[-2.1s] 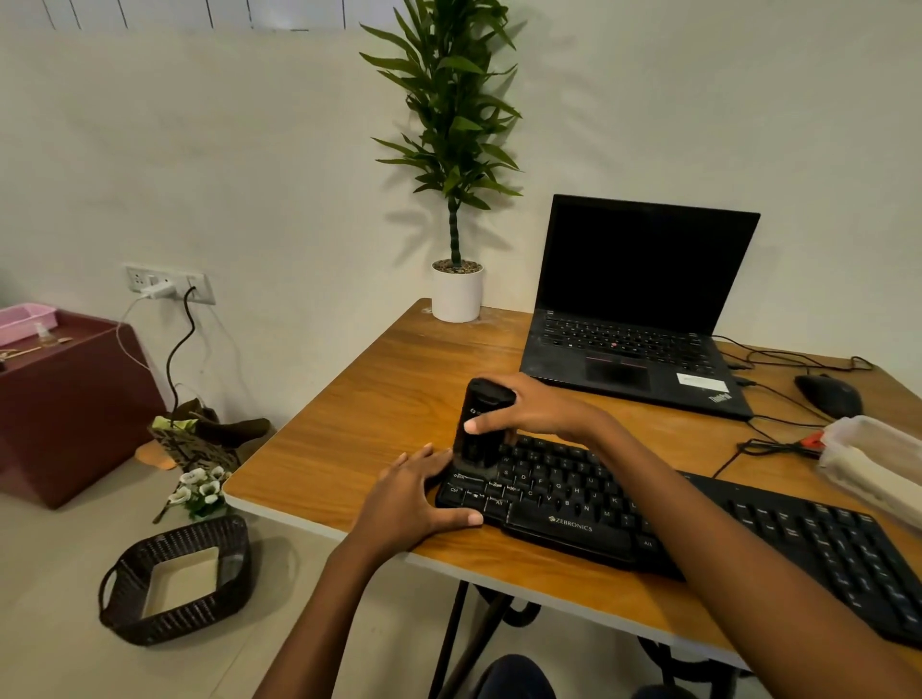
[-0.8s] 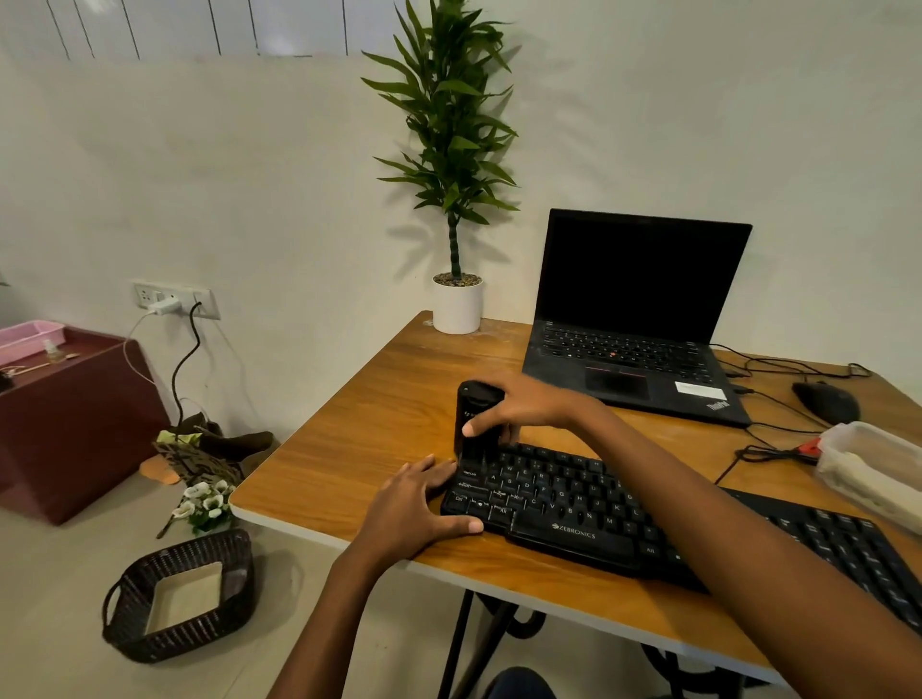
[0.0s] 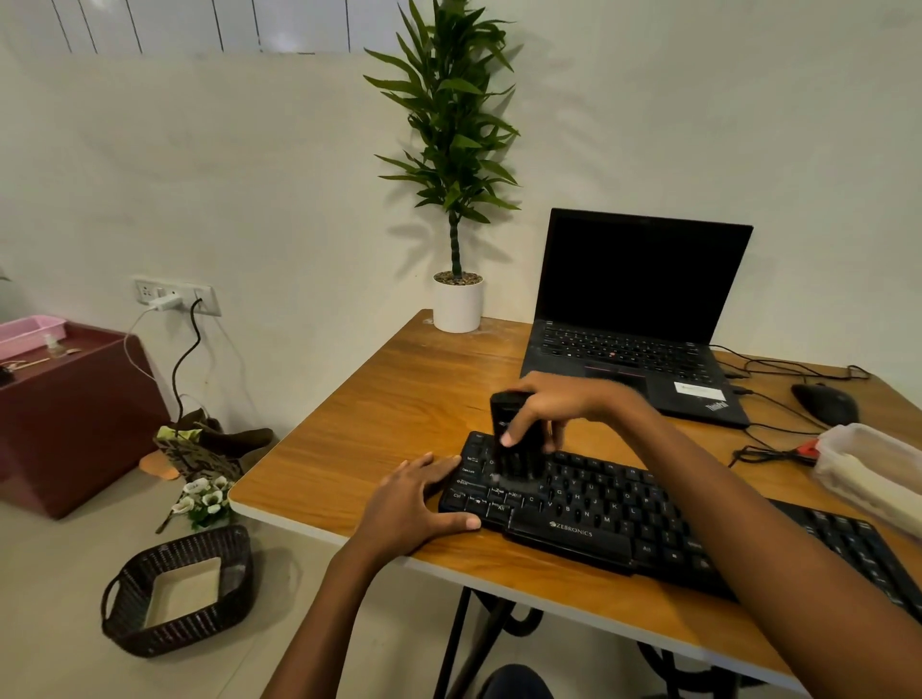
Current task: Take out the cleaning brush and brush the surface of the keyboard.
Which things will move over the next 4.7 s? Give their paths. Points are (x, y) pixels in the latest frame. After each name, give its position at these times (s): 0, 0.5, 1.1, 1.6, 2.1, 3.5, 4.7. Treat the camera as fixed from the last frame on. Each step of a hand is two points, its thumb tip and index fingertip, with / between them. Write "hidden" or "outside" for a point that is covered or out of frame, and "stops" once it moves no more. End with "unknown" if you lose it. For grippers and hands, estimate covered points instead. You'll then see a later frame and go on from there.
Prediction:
right hand: (503, 441)/(501, 425) (496, 446)/(492, 428) (514, 439)/(520, 428) (507, 446)/(509, 432) (491, 441)/(497, 430) (487, 446)/(492, 432) (493, 453)/(499, 444)

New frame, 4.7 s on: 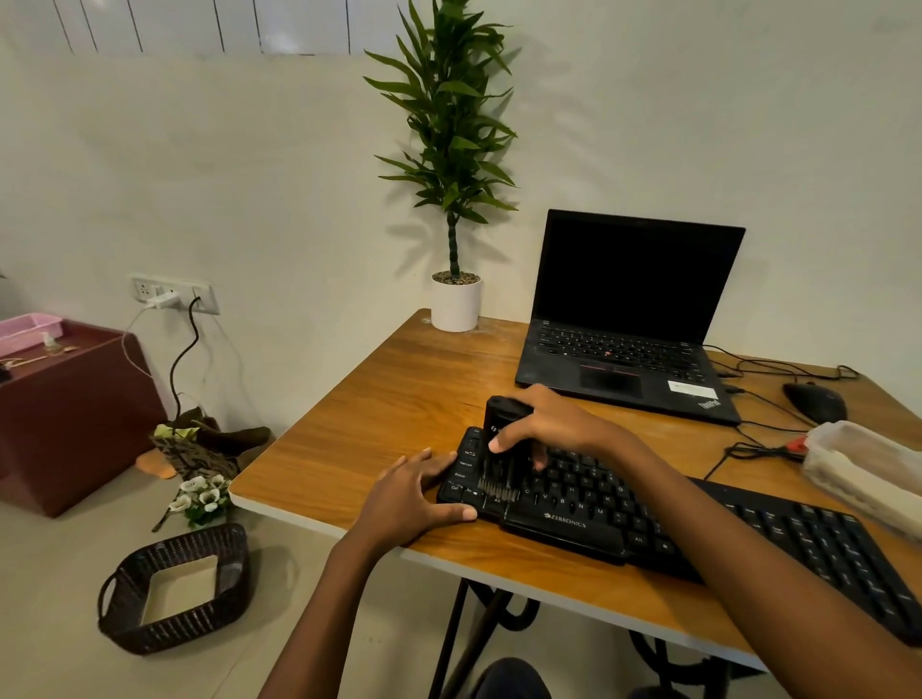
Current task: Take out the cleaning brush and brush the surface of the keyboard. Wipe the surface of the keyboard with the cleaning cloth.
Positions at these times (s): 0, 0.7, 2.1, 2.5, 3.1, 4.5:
black cleaning brush: (506, 444) (471, 445) (486, 436) (526, 401) (791, 447) outside
left hand: (473, 512)/(450, 445) (473, 512)/(451, 452) (473, 512)/(450, 445) (474, 510)/(450, 443) (478, 485)/(451, 435) (873, 622)/(863, 592)
right hand: (489, 448)/(495, 438) (458, 444)/(462, 432) (477, 431)/(481, 426) (512, 401)/(522, 392) (754, 435)/(760, 426) outside

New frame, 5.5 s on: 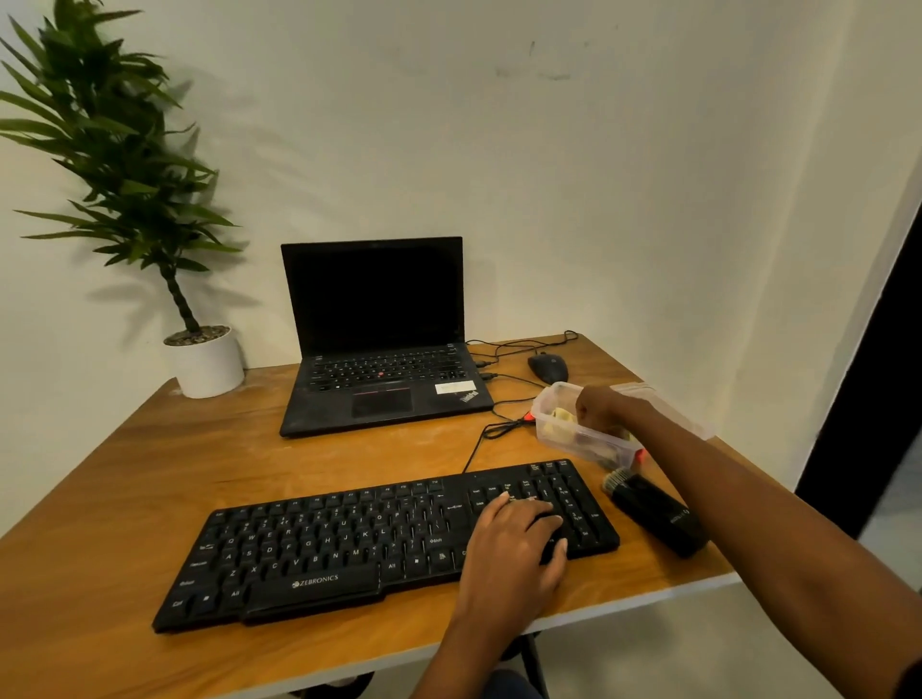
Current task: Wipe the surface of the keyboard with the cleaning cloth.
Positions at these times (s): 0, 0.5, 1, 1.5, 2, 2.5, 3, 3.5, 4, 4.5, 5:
yellow cleaning cloth: (565, 424) (576, 355) (579, 411) (662, 435) (582, 492) (490, 498) (533, 441) (473, 478) (515, 479) (552, 453) (473, 501)
left hand: (569, 545)/(572, 533) (573, 551)/(576, 534) (504, 530)/(517, 512) (519, 555)/(485, 453) (474, 569)/(455, 464) (472, 562)/(450, 463) (469, 562)/(450, 464) (471, 563)/(454, 467) (471, 559)/(449, 463) (470, 561)/(450, 465) (470, 561)/(465, 478)
right hand: (580, 434)/(585, 425) (587, 356)/(582, 353) (604, 389)/(564, 380) (652, 409)/(654, 409) (584, 510)/(586, 499) (487, 516)/(484, 502) (542, 450)/(545, 448) (467, 475)/(466, 482) (502, 487)/(499, 446) (566, 428)/(553, 433) (449, 512)/(448, 472)

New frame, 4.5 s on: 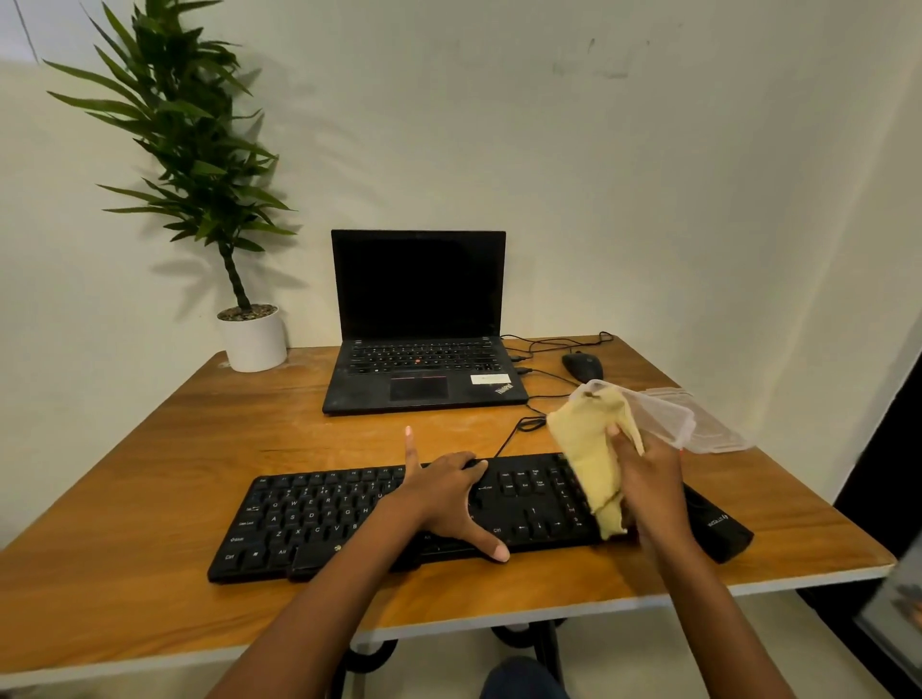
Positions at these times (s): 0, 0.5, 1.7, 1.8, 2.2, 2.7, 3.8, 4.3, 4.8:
yellow cleaning cloth: (594, 447) (511, 486) (354, 536) (431, 498) (446, 487) (384, 494) (435, 437) (306, 498) (311, 446)
left hand: (505, 544)/(487, 451) (505, 544)/(501, 465) (304, 525)/(262, 467) (301, 525)/(262, 469) (307, 524)/(262, 468) (299, 520)/(267, 471) (275, 576)/(200, 475) (274, 569)/(193, 475) (267, 574)/(174, 477)
right hand: (610, 423)/(595, 427) (487, 496)/(487, 457) (370, 539)/(359, 513) (455, 476)/(439, 472) (423, 517)/(419, 488) (407, 480)/(396, 462) (448, 424)/(440, 412) (289, 507)/(278, 471) (319, 422)/(314, 413)

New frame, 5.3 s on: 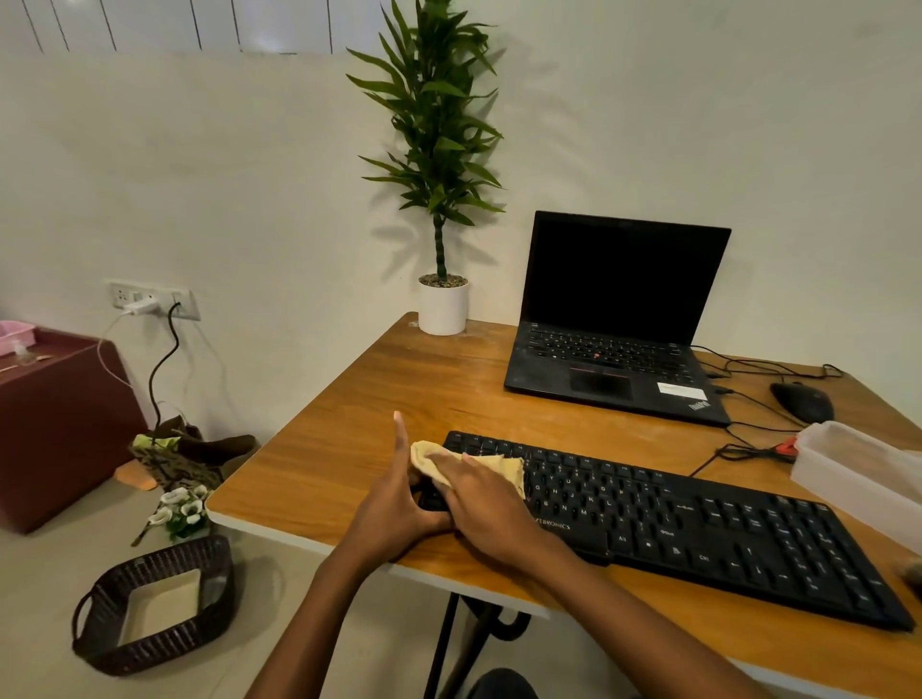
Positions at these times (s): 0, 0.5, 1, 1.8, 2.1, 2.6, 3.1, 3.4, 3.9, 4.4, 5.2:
yellow cleaning cloth: (464, 466) (444, 475) (470, 450) (564, 423) (511, 449) (629, 543) (811, 524) (761, 503) (732, 501) (704, 481) (720, 530)
left hand: (466, 513)/(390, 409) (473, 515)/(434, 422) (471, 506)/(398, 411) (476, 511)/(394, 408) (475, 512)/(394, 408) (473, 514)/(405, 409) (643, 563)/(628, 444) (635, 554)/(618, 450) (638, 555)/(632, 444) stops
right hand: (438, 471)/(424, 439) (451, 455)/(441, 458) (458, 461)/(449, 443) (589, 367)/(568, 370) (457, 446)/(454, 429) (647, 511)/(618, 506) (731, 473)/(730, 473) (723, 471)/(723, 465) (674, 485)/(668, 479) (716, 475)/(709, 455) (719, 527)/(701, 515)

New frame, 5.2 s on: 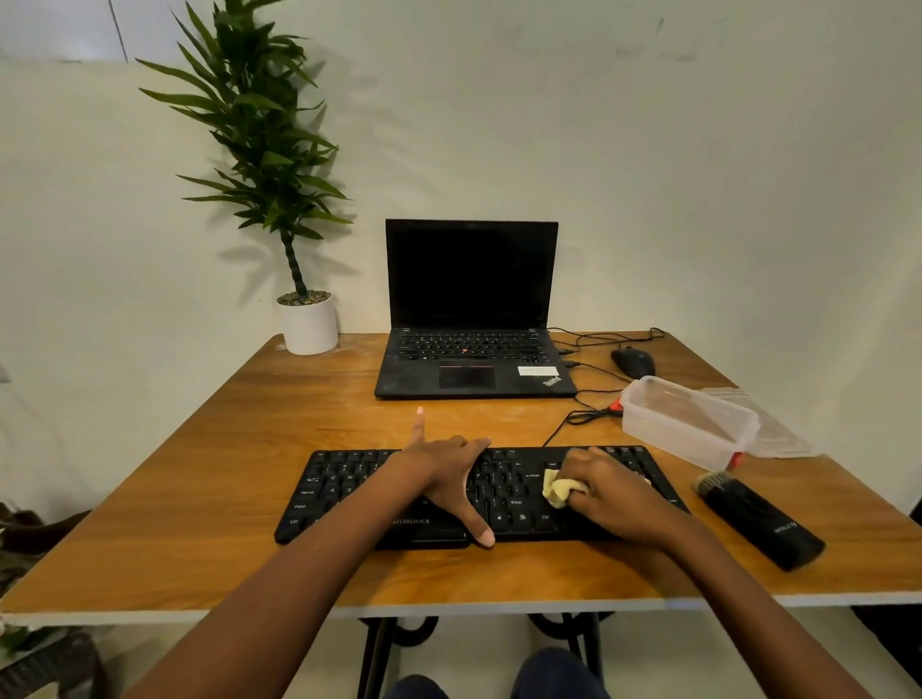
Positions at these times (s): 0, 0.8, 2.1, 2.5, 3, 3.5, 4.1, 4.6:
yellow cleaning cloth: (560, 489) (585, 486) (695, 552) (641, 464) (665, 501) (584, 436) (567, 439) (536, 439)
left hand: (494, 528)/(492, 427) (491, 525)/(483, 425) (549, 521)/(538, 432) (550, 524)/(541, 431) (551, 522)/(546, 421) (553, 521)/(540, 423) (548, 528)/(517, 443) (390, 540)/(343, 432)
right hand: (558, 486)/(545, 479) (586, 482)/(583, 475) (681, 502)/(678, 510) (629, 437)/(638, 438) (651, 454)/(650, 463) (582, 436)/(568, 438) (551, 440)/(551, 443) (528, 444)/(522, 438)

